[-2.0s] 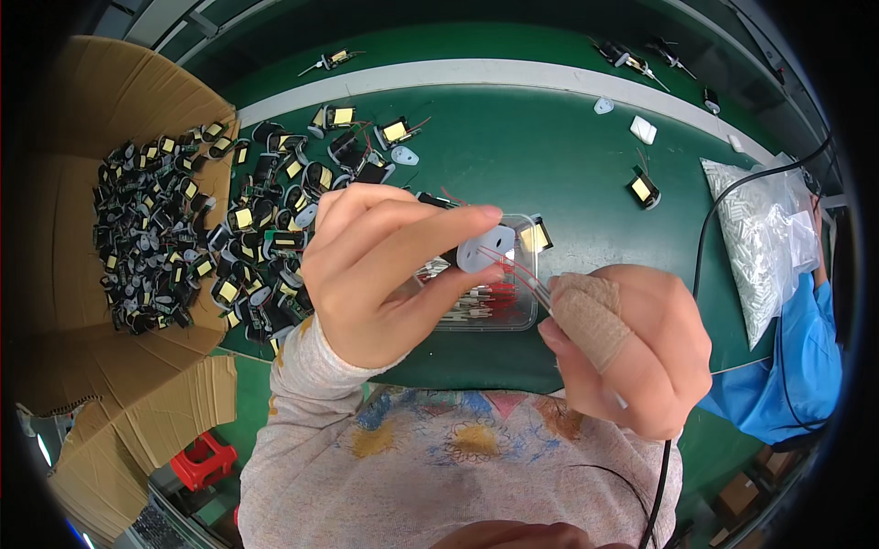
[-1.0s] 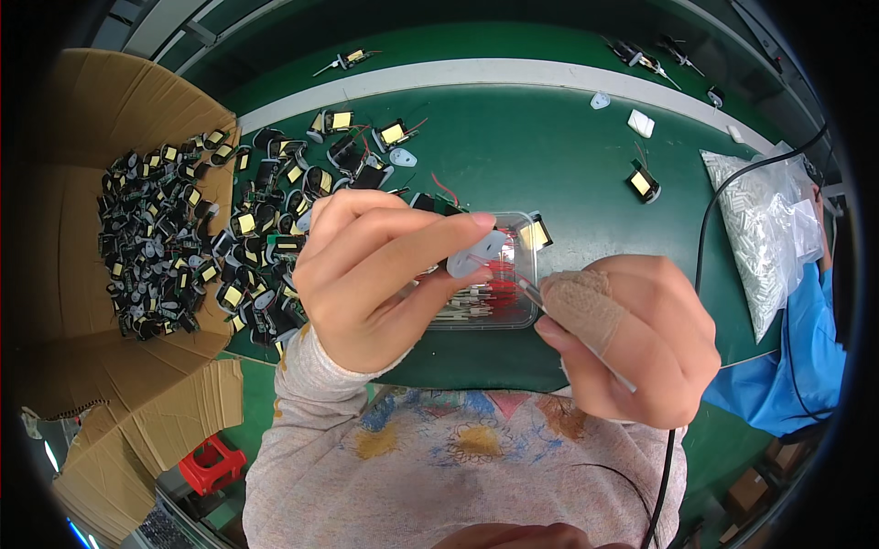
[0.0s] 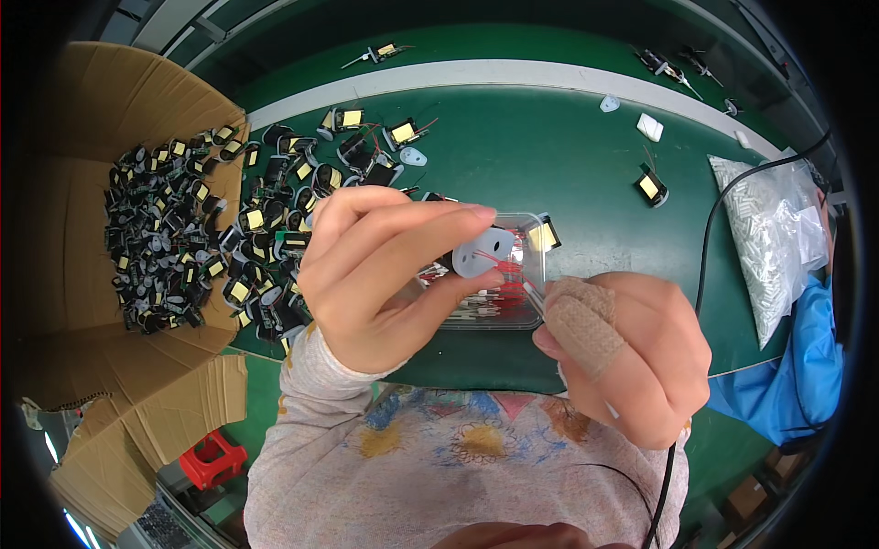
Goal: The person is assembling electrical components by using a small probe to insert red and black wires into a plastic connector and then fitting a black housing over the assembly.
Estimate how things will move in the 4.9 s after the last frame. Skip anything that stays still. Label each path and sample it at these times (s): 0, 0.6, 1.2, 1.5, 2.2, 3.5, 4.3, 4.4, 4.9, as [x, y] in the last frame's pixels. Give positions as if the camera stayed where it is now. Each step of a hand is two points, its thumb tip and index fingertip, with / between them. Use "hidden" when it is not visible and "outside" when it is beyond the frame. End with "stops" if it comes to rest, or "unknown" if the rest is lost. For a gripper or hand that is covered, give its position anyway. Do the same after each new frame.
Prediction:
black housing with grey cap: [474, 253] [479, 256] [473, 272] [473, 283] [412, 304] [395, 295] [404, 280] [390, 272] [384, 203]
metal probe with red wires: [536, 299] [538, 305] [536, 308] [529, 317] [516, 318] [559, 289] [533, 272] [530, 263] [511, 181]
left hand: [480, 274]/[480, 217] [479, 272]/[475, 216] [478, 275]/[477, 222] [493, 289]/[487, 231] [486, 291]/[497, 239] [522, 321]/[500, 242] [515, 297]/[483, 263] [510, 271]/[480, 240] [478, 202]/[463, 176]
right hand: [547, 325]/[578, 308] [537, 334]/[564, 323] [547, 335]/[561, 298] [537, 334]/[549, 321] [531, 320]/[540, 314] [526, 292]/[544, 264] [566, 297]/[538, 251] [555, 275]/[535, 234] [516, 183]/[516, 175]

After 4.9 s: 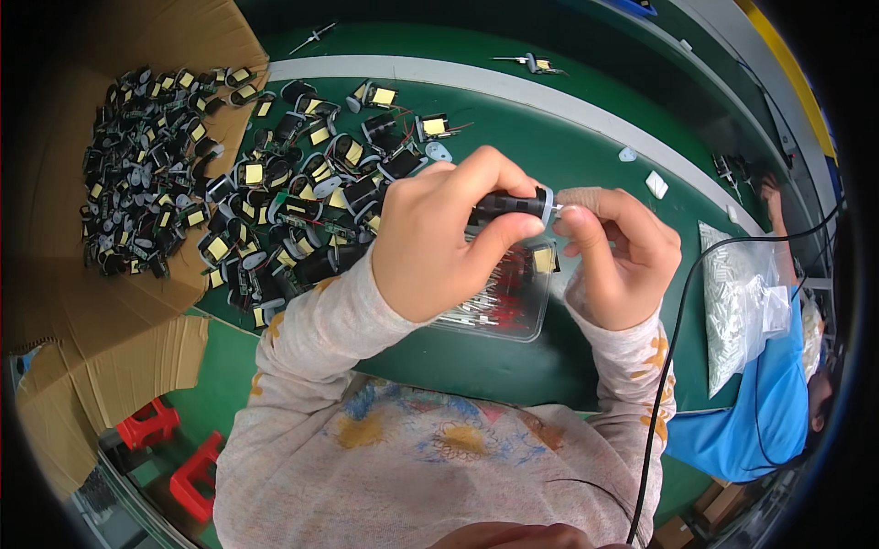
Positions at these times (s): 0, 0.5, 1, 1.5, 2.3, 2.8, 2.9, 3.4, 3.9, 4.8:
black housing with grey cap: [516, 207] [597, 80] [688, 150] stops
metal probe with red wires: [560, 209] [586, 158] [608, 110] stops
black housing with grey cap: [433, 128] [433, 128] [435, 102] [427, 138] [506, 213] [506, 236] [507, 237] [539, 235] [552, 264] [554, 262]
metal probe with red wires: hidden hidden hidden [472, 269] [614, 207] [624, 225] [627, 224] [628, 222] [620, 241] [664, 316]
left hand: [522, 218]/[517, 191] [419, 156]/[425, 142] [426, 123]/[427, 113] [468, 146]/[440, 112] [512, 220]/[529, 181] [521, 238]/[538, 207] [528, 225]/[543, 211] [527, 260]/[521, 224] [545, 290]/[528, 261] [547, 269]/[569, 236]
right hand: [563, 211]/[562, 203] [605, 76]/[607, 76] [493, 285]/[476, 253] [492, 275]/[482, 237] [611, 219]/[599, 169] [634, 227]/[629, 202] [637, 231]/[634, 204] [639, 226]/[637, 200] [602, 247]/[613, 225] [616, 314]/[660, 294]

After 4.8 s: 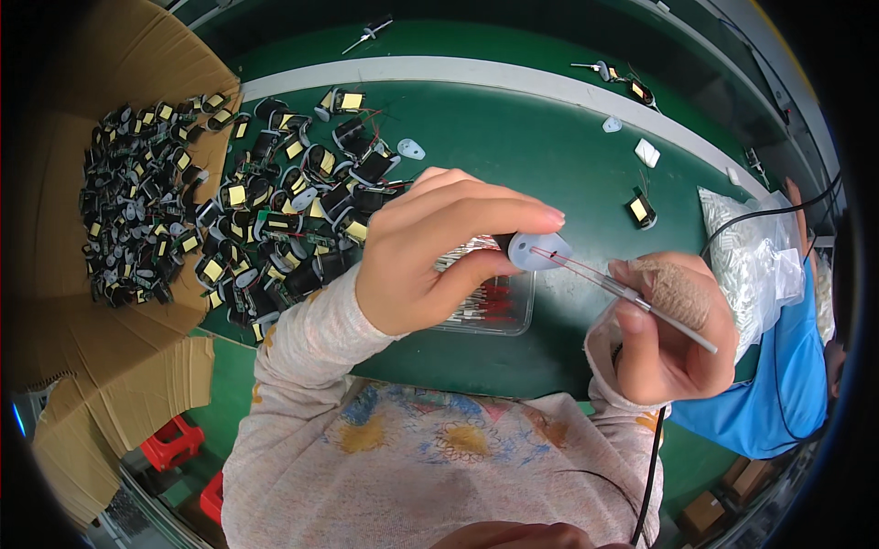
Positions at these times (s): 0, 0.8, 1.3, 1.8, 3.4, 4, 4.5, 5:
black housing with grey cap: [527, 250] [544, 250] [547, 255] [537, 273] [506, 42] stops
metal probe with red wires: [646, 306] [631, 333] [626, 335] [577, 288] [537, 60] stops
black housing with grey cap: [374, 166] [374, 166] [374, 166] [374, 166] hidden [365, 106] [464, 174] [458, 196]
metal probe with red wires: hidden hidden hidden hidden hidden hidden [519, 291] [611, 192]
left hand: [519, 258]/[537, 221] [498, 254]/[536, 217] [500, 264]/[530, 220] [523, 302]/[489, 271] [373, 156]/[369, 140] [366, 103]/[376, 77] [480, 201]/[467, 122] [487, 237]/[492, 172]
right hand: [598, 303]/[644, 278] [590, 317]/[624, 304] [574, 306]/[615, 297] [572, 316]/[576, 279] [535, 113]/[533, 84] [466, 258]/[447, 247] [534, 301]/[527, 257] [639, 180]/[636, 137]

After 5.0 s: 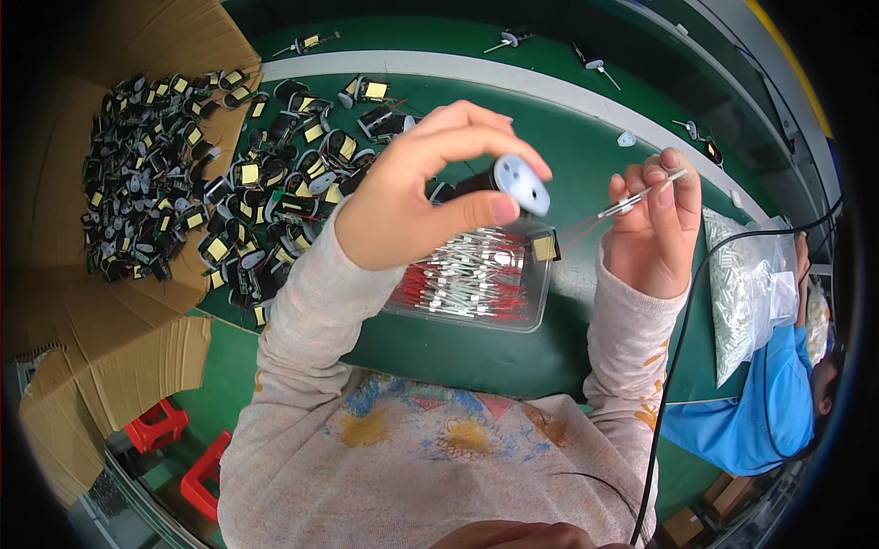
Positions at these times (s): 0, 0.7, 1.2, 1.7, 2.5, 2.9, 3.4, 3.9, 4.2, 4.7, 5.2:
black housing with grey cap: [503, 189] [524, 251] [543, 231] [547, 239] [545, 247] [550, 246] [548, 243] [540, 257] [550, 261] [544, 255] [479, 135]
metal probe with red wires: [632, 200] [610, 213] [679, 289] [676, 288] [653, 308] [636, 321] [621, 321] [610, 272] [599, 272] [590, 260] [519, 120]
left hand: [520, 231]/[524, 172] [544, 303]/[557, 253] [540, 265]/[560, 205] [538, 266]/[571, 212] [525, 261]/[557, 213] [522, 257]/[553, 208] [502, 258]/[549, 210] [545, 315]/[520, 245] [540, 283]/[527, 256] [536, 263]/[531, 241] [461, 120]/[443, 78]
right hand: [658, 191]/[657, 152] [579, 231]/[593, 194] [634, 291]/[677, 271] [632, 284]/[674, 268] [616, 300]/[655, 286] [606, 310]/[633, 301] [578, 305]/[617, 299] [581, 291]/[605, 262] [593, 310]/[610, 259] [586, 265]/[588, 235] [531, 109]/[517, 113]

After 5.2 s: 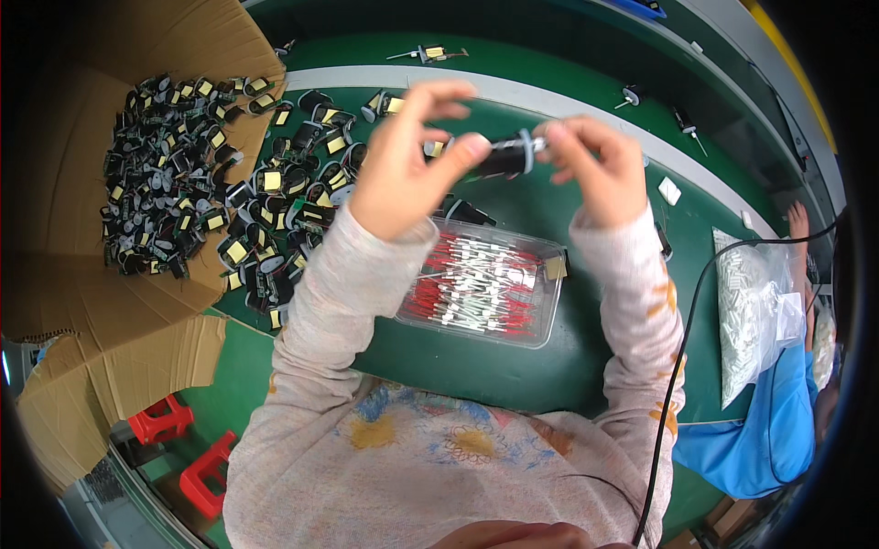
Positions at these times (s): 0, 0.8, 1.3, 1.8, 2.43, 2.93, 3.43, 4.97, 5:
black housing with grey cap: [503, 156] [612, 103] stops
metal probe with red wires: [541, 144] [559, 109] stops
black housing with grey cap: [434, 147] [457, 146] [464, 114] [537, 281] [531, 297] [550, 266] [550, 280] stops
metal probe with red wires: hidden hidden hidden [618, 238] [626, 260] [663, 317] [623, 359] [608, 359] [607, 359]
left hand: [486, 141]/[471, 99] [454, 156]/[454, 136] [446, 99]/[463, 77] [534, 325]/[562, 273] [527, 345]/[556, 288] [556, 298]/[571, 241] [552, 316]/[560, 255] [542, 294]/[550, 258] [542, 294]/[549, 259]
right hand: [553, 133]/[540, 136] [537, 236]/[525, 201] [493, 278]/[483, 257] [634, 238]/[638, 206] [608, 274]/[622, 242] [626, 320]/[660, 301] [604, 350]/[638, 330] [589, 351]/[631, 333] [588, 352]/[630, 334]

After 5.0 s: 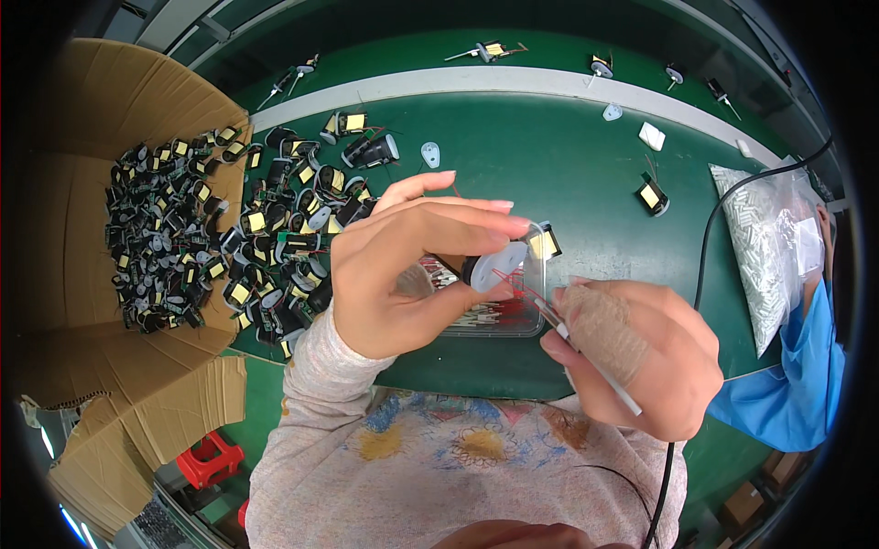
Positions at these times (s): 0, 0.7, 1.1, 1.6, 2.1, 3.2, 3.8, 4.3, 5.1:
black housing with grey cap: [489, 268] [489, 274] [487, 275] [484, 275] [481, 282] [487, 281] [463, 231] [467, 44] [485, 58]
metal probe with red wires: [573, 340] [598, 322] [581, 341] [588, 329] [592, 346] [534, 285] [521, 225] [495, 39] [511, 53]
black housing with grey cap: [371, 151] [371, 151] [371, 151] [371, 151] [371, 151] [371, 151] [371, 151] [377, 145] [390, 132]
left hand: [499, 281]/[483, 245] [501, 291]/[484, 247] [489, 284]/[481, 251] [488, 280]/[490, 245] [496, 296]/[488, 254] [506, 323]/[473, 287] [494, 251]/[460, 216] [385, 163]/[381, 146] [414, 137]/[397, 95]
right hand: [560, 334]/[583, 311] [571, 312]/[594, 283] [562, 336]/[582, 301] [560, 329]/[580, 291] [557, 336]/[587, 304] [563, 309]/[561, 273] [531, 229]/[526, 206] [504, 31]/[501, 35] [486, 273]/[469, 265]

